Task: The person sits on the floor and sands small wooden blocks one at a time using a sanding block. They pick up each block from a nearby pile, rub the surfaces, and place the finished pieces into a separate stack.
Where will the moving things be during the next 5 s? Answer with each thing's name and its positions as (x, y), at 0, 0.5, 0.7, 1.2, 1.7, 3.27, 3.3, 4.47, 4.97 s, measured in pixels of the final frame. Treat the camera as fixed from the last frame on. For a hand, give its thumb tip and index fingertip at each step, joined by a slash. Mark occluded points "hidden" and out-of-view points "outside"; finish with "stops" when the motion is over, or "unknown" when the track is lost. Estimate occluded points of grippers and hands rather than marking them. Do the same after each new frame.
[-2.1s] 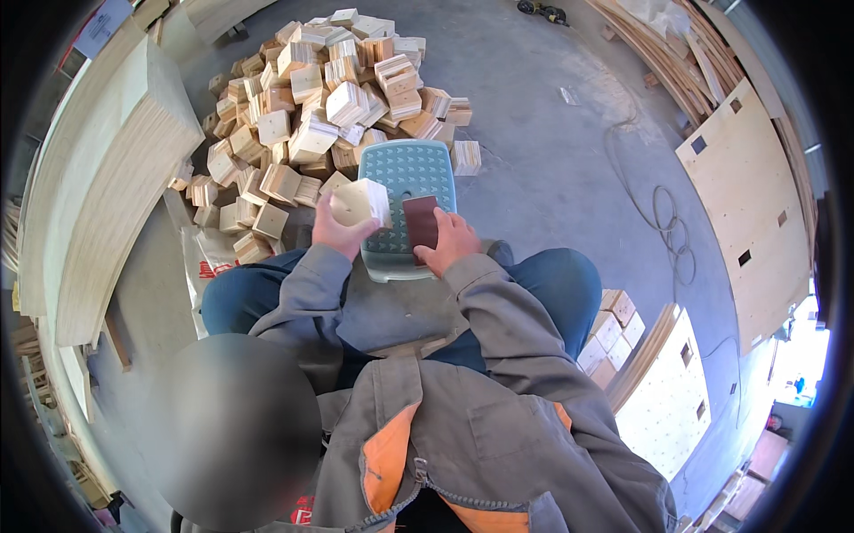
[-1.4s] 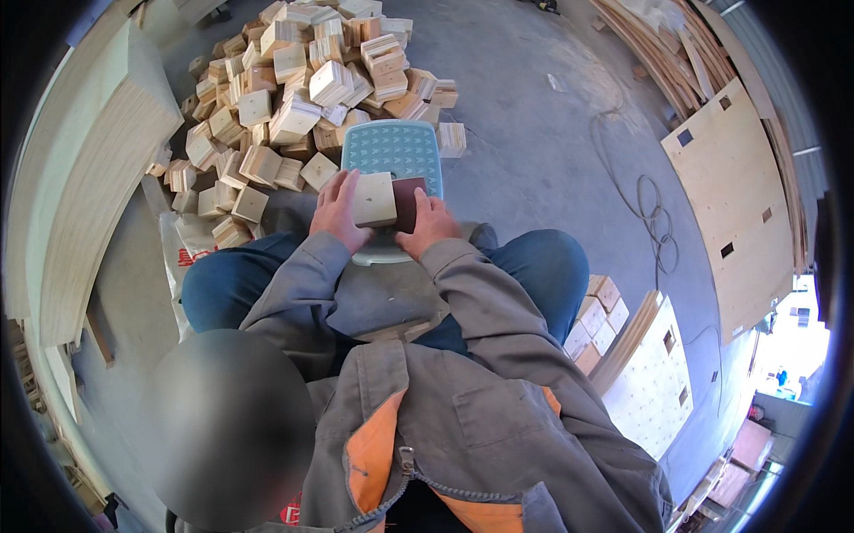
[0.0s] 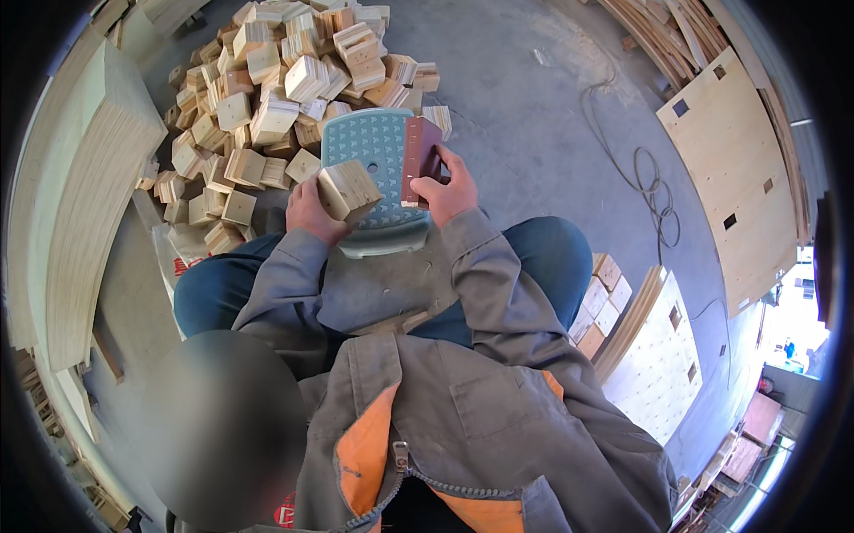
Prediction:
layered plywood block: (348, 191) (362, 190) (357, 193) (372, 189) (370, 186) (376, 187) (376, 185) (372, 188) (374, 174)
reddish-brown sanding block: (419, 161) (394, 181) (378, 186) (430, 168) (410, 176) (387, 150) (385, 142) (374, 152) (377, 205)
left hand: (348, 223)/(317, 172) (373, 222)/(344, 169) (381, 220)/(342, 167) (385, 223)/(342, 163) (380, 218)/(334, 161) (383, 213)/(354, 170) (383, 213)/(355, 169) (388, 209)/(355, 166) (387, 206)/(356, 169)
right hand: (415, 181)/(435, 150) (398, 210)/(409, 163) (386, 225)/(383, 180) (420, 194)/(443, 160) (403, 206)/(422, 163) (387, 179)/(385, 139) (384, 170)/(384, 131) (376, 184)/(371, 144) (382, 235)/(371, 199)

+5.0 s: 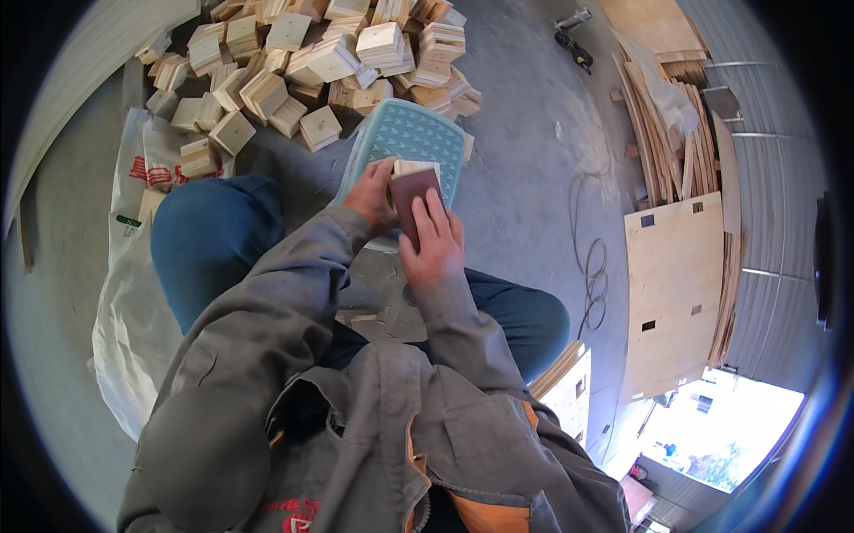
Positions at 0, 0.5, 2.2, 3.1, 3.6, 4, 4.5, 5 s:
layered plywood block: (414, 173) hidden (389, 190) (400, 185) (413, 175) (405, 185) stops
reddish-brown sanding block: (418, 207) (418, 144) (417, 135) (424, 151) (426, 206) (432, 199) (446, 182) (445, 197)
left hand: (411, 208)/(398, 159) (394, 182)/(398, 162) (409, 209)/(400, 159) (412, 213)/(398, 158) (413, 207)/(397, 157) (409, 212)/(396, 160) stops
right hand: (406, 236)/(417, 199) (392, 183)/(405, 153) (401, 166)/(416, 133) (415, 180)/(429, 145) (414, 236)/(426, 197) (421, 231)/(434, 193) (429, 211)/(448, 174) (432, 227)/(450, 189)

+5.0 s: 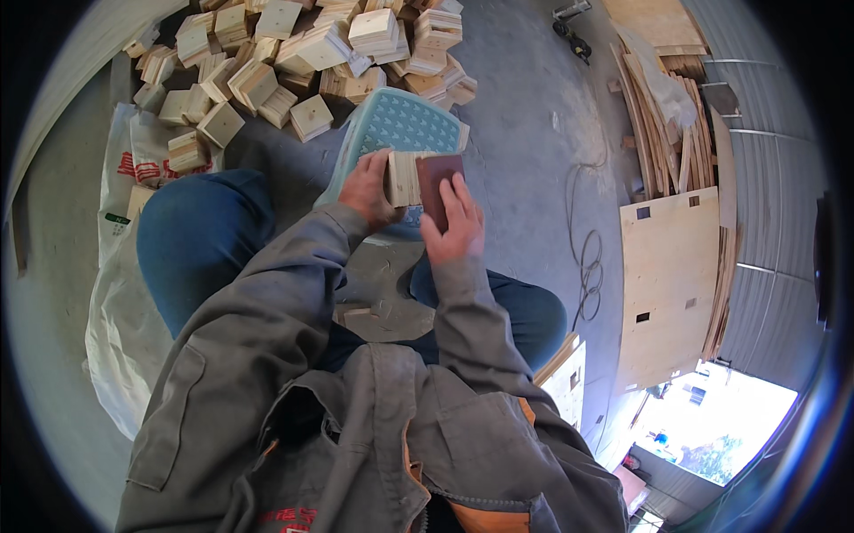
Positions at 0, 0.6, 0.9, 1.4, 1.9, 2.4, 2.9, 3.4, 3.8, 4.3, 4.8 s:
reddish-brown sanding block: (440, 191) (450, 206) (454, 212) (452, 160) (443, 209) (447, 154) (424, 216) (457, 156) (533, 226) (481, 214) (472, 212)
right hand: (426, 221)/(445, 182) (444, 223)/(459, 193) (450, 225)/(463, 197) (445, 173)/(457, 150) (424, 240)/(439, 203) (427, 182)/(441, 147) (410, 250)/(416, 214) (443, 181)/(459, 149) (519, 236)/(543, 218) (470, 232)/(495, 207) (460, 234)/(484, 206)

